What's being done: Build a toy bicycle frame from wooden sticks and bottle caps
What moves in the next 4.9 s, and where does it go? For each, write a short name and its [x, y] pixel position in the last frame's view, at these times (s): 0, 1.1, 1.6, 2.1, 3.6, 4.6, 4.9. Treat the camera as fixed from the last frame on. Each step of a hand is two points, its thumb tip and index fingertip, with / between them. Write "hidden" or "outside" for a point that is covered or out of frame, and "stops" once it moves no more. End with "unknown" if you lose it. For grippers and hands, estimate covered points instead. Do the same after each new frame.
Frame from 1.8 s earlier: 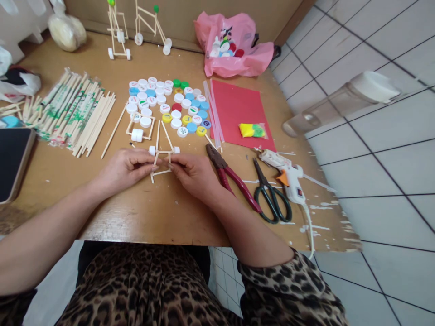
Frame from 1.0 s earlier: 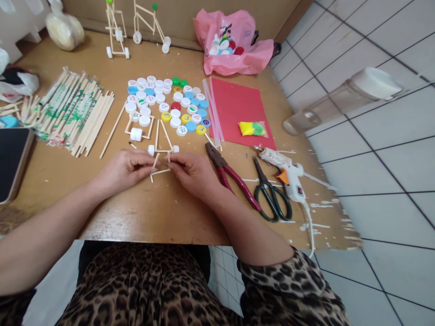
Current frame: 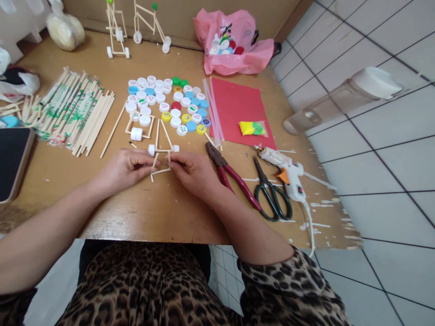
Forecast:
right hand: [167, 161]/[155, 165] [167, 160]/[155, 165] [167, 161]/[155, 164] [166, 160]/[154, 164] [167, 161]/[155, 164] [175, 163]/[165, 165] [165, 166]/[158, 165]

